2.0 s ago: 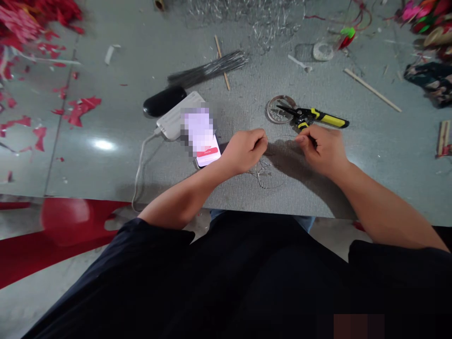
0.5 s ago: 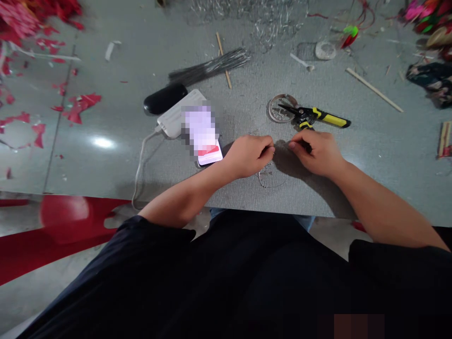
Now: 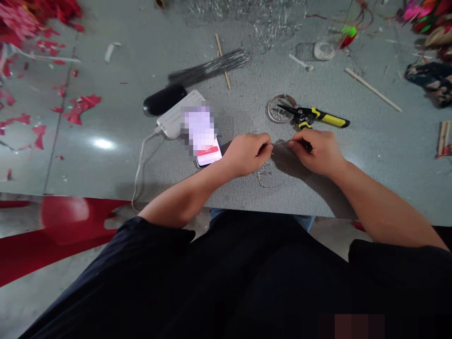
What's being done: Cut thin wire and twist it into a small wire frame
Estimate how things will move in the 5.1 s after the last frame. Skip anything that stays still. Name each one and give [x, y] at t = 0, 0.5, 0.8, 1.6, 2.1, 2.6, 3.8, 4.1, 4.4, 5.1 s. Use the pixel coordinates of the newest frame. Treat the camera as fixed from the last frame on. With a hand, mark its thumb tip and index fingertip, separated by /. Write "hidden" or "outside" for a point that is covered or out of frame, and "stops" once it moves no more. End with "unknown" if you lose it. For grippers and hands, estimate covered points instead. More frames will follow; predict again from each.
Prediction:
right hand: [286, 143]/[292, 147] [286, 143]/[294, 147] [285, 143]/[294, 147] [283, 148]/[291, 150] [282, 152]/[288, 154] [286, 151]/[286, 153] stops

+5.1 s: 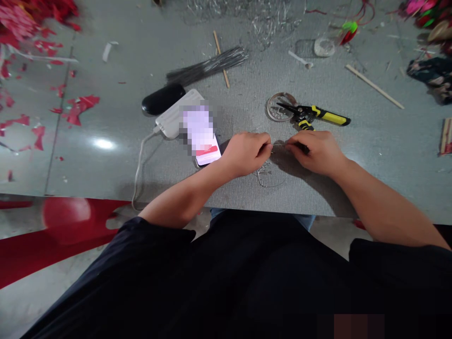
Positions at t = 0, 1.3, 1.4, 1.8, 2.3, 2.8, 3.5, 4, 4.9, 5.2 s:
left hand: [266, 147]/[266, 152] [267, 147]/[266, 152] [267, 147]/[266, 152] [266, 148]/[266, 152] [268, 150]/[267, 154] [268, 148]/[267, 153] [264, 139]/[262, 146] [262, 134]/[262, 141] [259, 131]/[261, 137] [259, 131]/[262, 137]
right hand: [288, 147]/[286, 149] [288, 147]/[287, 150] [287, 148]/[288, 150] [286, 149]/[287, 151] [285, 151]/[288, 154] [285, 150]/[287, 152] [289, 139]/[297, 145] [291, 135]/[300, 143] [293, 134]/[296, 140] [291, 137]/[296, 142]

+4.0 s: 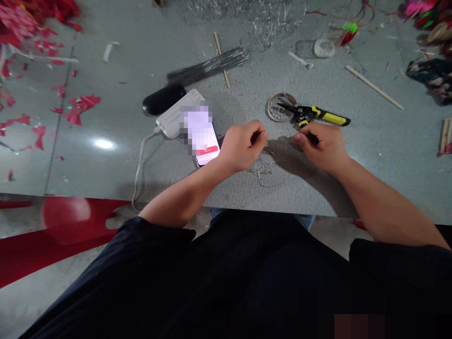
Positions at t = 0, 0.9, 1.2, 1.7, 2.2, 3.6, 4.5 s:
thin wire strand: [280, 138] [280, 138] [280, 138] [279, 139] [280, 144] [284, 131] [284, 130]
left hand: [262, 135]/[262, 141] [259, 131]/[262, 137] [259, 132]/[262, 137] [261, 134]/[263, 139] [268, 148]/[268, 151] [260, 131]/[263, 135] [262, 132]/[261, 137]
right hand: [291, 135]/[300, 143] [293, 134]/[296, 140] [292, 137]/[296, 142] [288, 141]/[296, 145] [283, 146]/[291, 149] [299, 126]/[299, 131] [301, 126]/[298, 130]

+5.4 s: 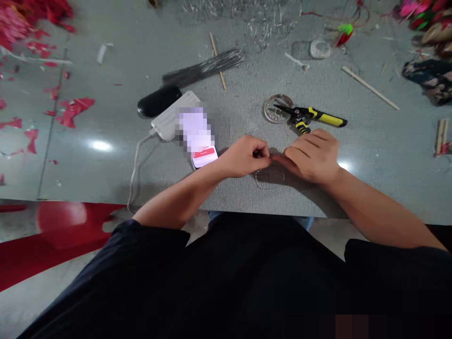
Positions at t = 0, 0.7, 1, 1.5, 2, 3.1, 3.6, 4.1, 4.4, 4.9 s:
thin wire strand: [274, 158] [284, 144] [285, 145] [282, 149] [281, 154] [289, 143] [288, 139] [279, 151] stops
small looped wire frame: [264, 178] [264, 178] [264, 178] [264, 178] [264, 178] [266, 179] [266, 157] [264, 158] [264, 158] [269, 152]
left hand: [266, 163]/[263, 166] [269, 148]/[265, 150] [276, 155]/[273, 151] [285, 154]/[270, 157] [290, 156]/[273, 161] [272, 158]/[272, 160] [265, 139]/[265, 145] [264, 136]/[261, 143] [264, 133]/[259, 139] [268, 149]/[268, 141]
right hand: [273, 157]/[291, 159] [297, 130]/[300, 139] [289, 138]/[297, 145] [285, 146]/[291, 152] [279, 153]/[287, 158] [295, 130]/[296, 138] [297, 132]/[298, 139] [282, 149]/[286, 152] [279, 152]/[285, 156] [282, 151]/[283, 155]

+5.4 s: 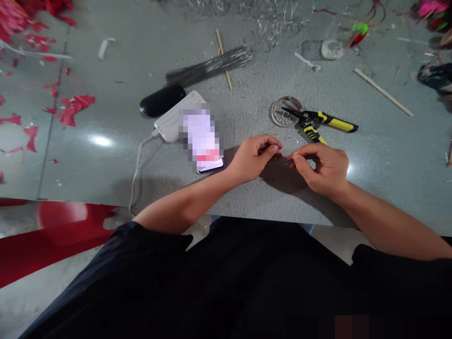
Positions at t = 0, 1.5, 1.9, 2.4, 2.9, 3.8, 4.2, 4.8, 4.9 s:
yellow and black wire cutters: [316, 121] [319, 121] [340, 112] [315, 134] [313, 134] [313, 135] [312, 133] [351, 104] [348, 106]
thin wire strand: [285, 156] [277, 147] [277, 145] [274, 145] [273, 147] [272, 147] [275, 145] [277, 139] [278, 139]
small looped wire frame: [280, 157] [272, 152] [272, 150] [268, 153] [268, 154] [269, 155] [268, 151] stops
left hand: [276, 147]/[280, 150] [271, 139]/[269, 143] [266, 137]/[266, 142] [265, 142]/[265, 147] [266, 146]/[265, 151] [264, 145]/[265, 150] [266, 141]/[263, 146] [262, 137]/[261, 143] [263, 138]/[262, 144]
right hand: [294, 157]/[293, 159] [308, 137]/[325, 113] [328, 122]/[337, 102] [312, 134]/[317, 126] [320, 138]/[315, 124] [315, 139]/[311, 127] [314, 139]/[312, 123] [334, 117]/[364, 96] [334, 114]/[358, 93]

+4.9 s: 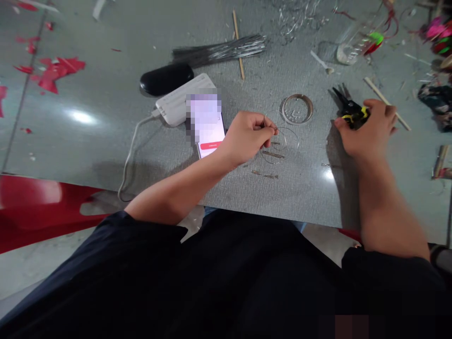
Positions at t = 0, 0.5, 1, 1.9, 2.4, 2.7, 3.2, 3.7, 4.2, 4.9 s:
thin wire strand: [288, 137] [293, 142] [294, 145] [293, 144] [290, 148] stops
small looped wire frame: [278, 146] [282, 152] [284, 154] [281, 156] [279, 159] stops
left hand: [272, 134]/[272, 139] [280, 141]/[277, 146] [278, 145]/[277, 150] [277, 145]/[281, 150] [281, 147]/[282, 151] [282, 149]/[282, 155] [281, 145]/[280, 151] [283, 145]/[280, 151] [285, 146]/[280, 153] [286, 149]/[282, 154]
right hand: [338, 119]/[363, 101] [287, 169]/[279, 174] [288, 171]/[282, 180] [300, 160]/[298, 156] [286, 166]/[289, 161] [300, 153]/[300, 159] [289, 165]/[299, 157] [286, 162]/[288, 159] [286, 163]/[287, 162] [290, 163]/[292, 165]

